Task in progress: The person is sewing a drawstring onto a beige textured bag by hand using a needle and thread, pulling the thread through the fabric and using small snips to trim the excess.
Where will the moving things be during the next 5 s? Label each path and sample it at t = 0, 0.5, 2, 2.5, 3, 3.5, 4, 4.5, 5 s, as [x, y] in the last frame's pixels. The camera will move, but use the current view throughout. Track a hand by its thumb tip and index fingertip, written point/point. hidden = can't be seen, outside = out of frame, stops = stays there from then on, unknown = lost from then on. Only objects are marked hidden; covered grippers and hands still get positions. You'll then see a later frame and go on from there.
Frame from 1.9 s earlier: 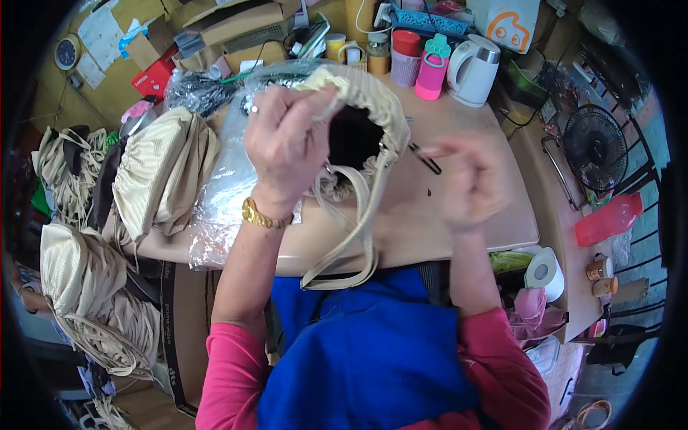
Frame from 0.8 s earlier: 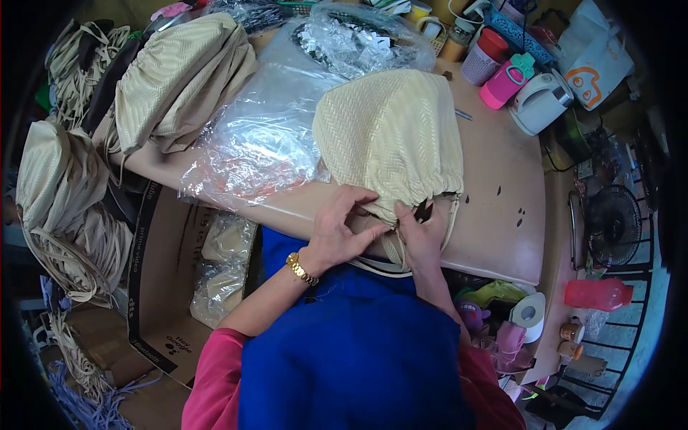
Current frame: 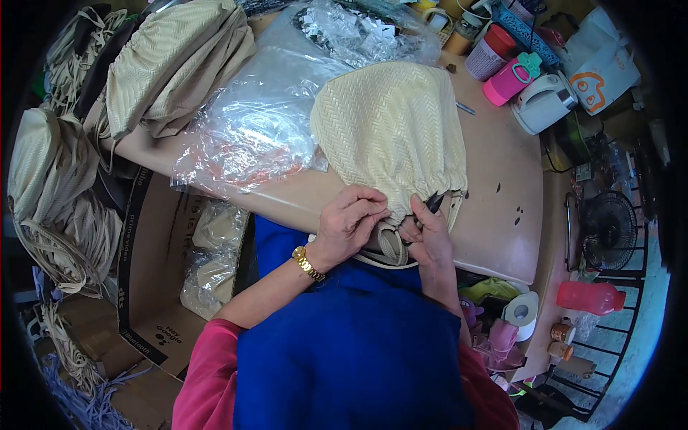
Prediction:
beige woven drawstring bag: [391, 138] [391, 138] [390, 132] [394, 142] [390, 144] [389, 142] [389, 146] [394, 127] [405, 142]
black thread snips: [431, 205] [414, 229] [397, 226] [427, 215] [420, 229] [392, 229] [433, 229] [405, 185] [373, 140]
left hand: [382, 215]/[382, 206] [370, 227]/[369, 226] [358, 211]/[362, 200] [382, 212]/[381, 201] [376, 223]/[369, 215] [368, 225]/[363, 227] [354, 252]/[345, 237] [380, 205]/[362, 173] [348, 221]/[354, 189]
right hand: [411, 202]/[409, 200] [420, 240]/[420, 216] [379, 221]/[395, 210] [402, 227]/[404, 212] [416, 236]/[424, 216] [393, 237]/[399, 224] [405, 227]/[425, 205] [385, 217]/[393, 173] [365, 150]/[365, 169]

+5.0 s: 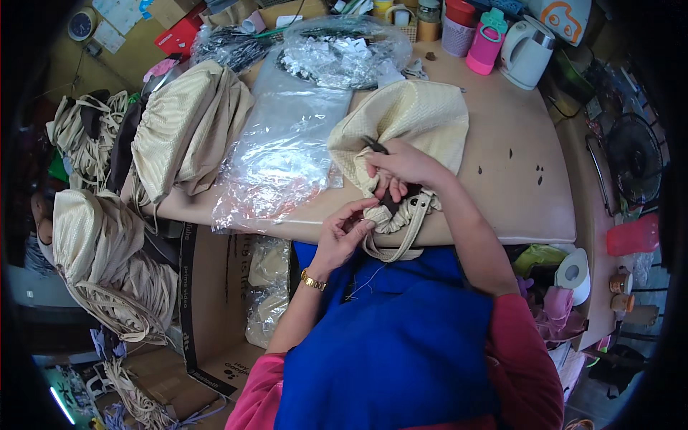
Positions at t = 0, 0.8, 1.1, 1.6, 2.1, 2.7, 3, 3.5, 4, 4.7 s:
black thread snips: [375, 146] [406, 211] [394, 220] [394, 221] [395, 212] [416, 255] [410, 223] [389, 224] [391, 230] [420, 219]
left hand: [374, 225]/[372, 195] [368, 193]/[360, 191] [365, 196]/[365, 194] [361, 208]/[373, 189] [358, 212]/[373, 190] [376, 229]/[370, 212] [367, 224]/[364, 220] [367, 229]/[365, 226] [363, 236]/[357, 225] [381, 225]/[382, 212]
right hand: [370, 158]/[377, 174] [388, 223]/[382, 202] [383, 220]/[384, 216] [381, 227]/[379, 211] [385, 214]/[378, 211] [398, 259]/[404, 249] [404, 235]/[407, 213] [391, 232]/[397, 227] [385, 237]/[390, 207] [402, 222]/[406, 216]

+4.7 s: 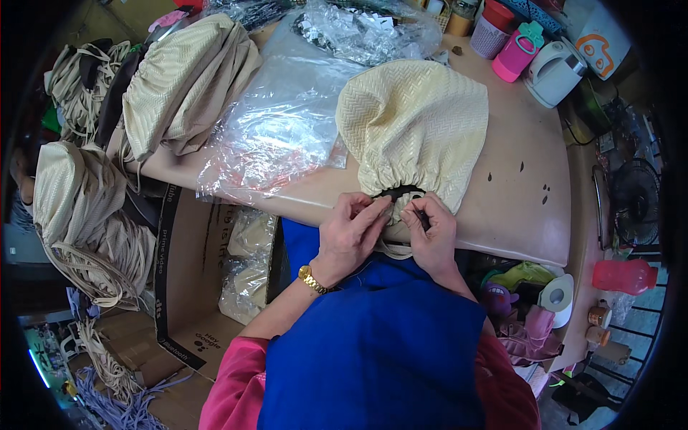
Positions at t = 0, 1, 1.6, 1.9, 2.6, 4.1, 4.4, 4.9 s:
black thread snips: [421, 217] [397, 207] [439, 223] [392, 232] [461, 251] [408, 156] [427, 193] [398, 201]
left hand: [379, 217]/[383, 203] [385, 224]/[383, 224] [375, 258]/[373, 256] [360, 223]/[353, 201] [375, 245]/[368, 211] [374, 210]/[393, 191] [365, 209]/[375, 176] [376, 203]/[378, 178]
right hand: [402, 216]/[408, 211] [405, 219]/[410, 214] [429, 221]/[425, 206] [382, 239]/[390, 224] [432, 243]/[437, 247] [404, 156]/[403, 147] [402, 194]/[400, 177] [398, 200]/[392, 193]

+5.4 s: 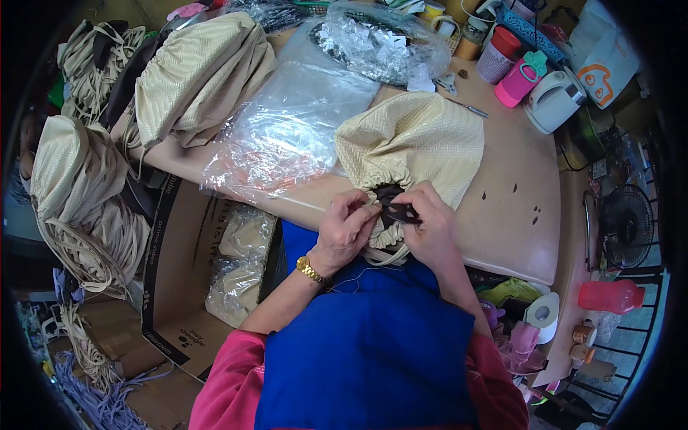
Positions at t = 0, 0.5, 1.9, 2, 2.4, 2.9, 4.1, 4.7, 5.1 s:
beige woven drawstring bag: [411, 155] [410, 155] [409, 161] [411, 162] [419, 145] [371, 146] [372, 146] [374, 145] [374, 153]
black thread snips: [401, 213] [402, 210] [426, 227] [425, 228] [460, 234] [454, 206] [454, 214] [430, 215] [484, 223]
left hand: [374, 216]/[375, 209] [371, 217]/[369, 211] [364, 242]/[347, 222] [377, 223]/[364, 183] [425, 186]/[432, 174] [428, 179]/[426, 163] [413, 208]/[408, 205] [413, 205]/[410, 200] [324, 233]/[318, 240]
right hand: [399, 214]/[398, 202] [393, 221]/[393, 205] [412, 226]/[441, 205] [414, 229]/[439, 208] [450, 224]/[466, 202] [428, 211]/[424, 204] [434, 216]/[444, 205] [438, 225]/[445, 220] [467, 216]/[479, 206]

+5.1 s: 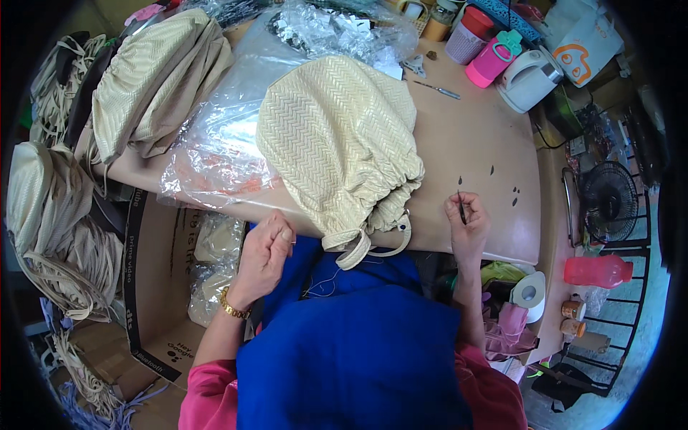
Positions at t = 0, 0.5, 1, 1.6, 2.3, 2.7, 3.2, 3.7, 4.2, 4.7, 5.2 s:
beige woven drawstring bag: [340, 145] [340, 145] [340, 145] [407, 128] [403, 150] stops
black thread snips: [462, 209] [421, 117] [421, 117] hidden hidden hidden hidden hidden hidden hidden hidden
thin metal needle tool: [441, 90] [441, 90] [467, 115] [514, 211] [415, 230] [410, 226] [407, 230] [393, 225] [383, 227] [370, 229] [386, 231]
left hand: [293, 235]/[288, 243] [306, 249]/[298, 247] [319, 256]/[294, 237] [328, 177]/[355, 162] [356, 233]/[363, 180] stops
right hand: [443, 203]/[455, 191] [430, 104]/[431, 91] [455, 121]/[453, 126] [453, 192]/[462, 160] [424, 219]/[412, 209] [426, 229]/[409, 215] [423, 231]/[407, 215] [415, 219]/[399, 209] [420, 225]/[397, 210] [418, 225]/[391, 209] [408, 221]/[390, 209]

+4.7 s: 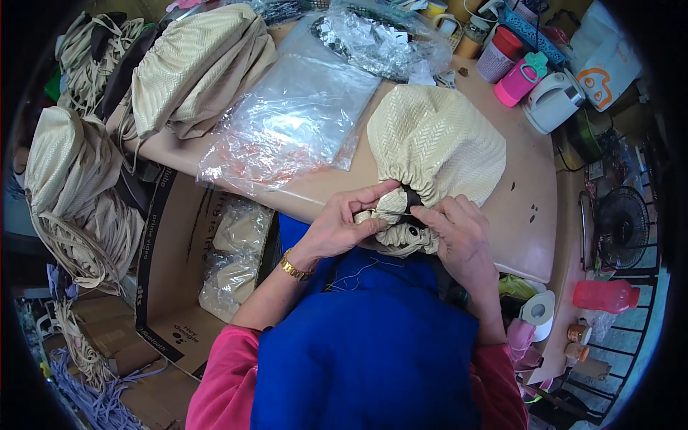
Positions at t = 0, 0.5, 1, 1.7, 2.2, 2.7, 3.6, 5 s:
thin metal needle tool: [409, 214] [418, 215] [411, 213] [401, 213] [496, 228] [493, 220] [498, 295] [494, 295]
left hand: [384, 227]/[394, 183] [383, 229]/[395, 184] [374, 233]/[395, 184] [372, 233]/[386, 182] [368, 228]/[379, 180] [368, 228]/[374, 181] [363, 225]/[372, 180] [360, 228]/[373, 182]
right hand: [441, 229]/[419, 211] [432, 224]/[417, 211] [439, 225]/[416, 208] [419, 216]/[416, 210] [472, 214]/[483, 200] [476, 203]/[477, 205] [483, 282]/[485, 285] [476, 284]/[475, 292]

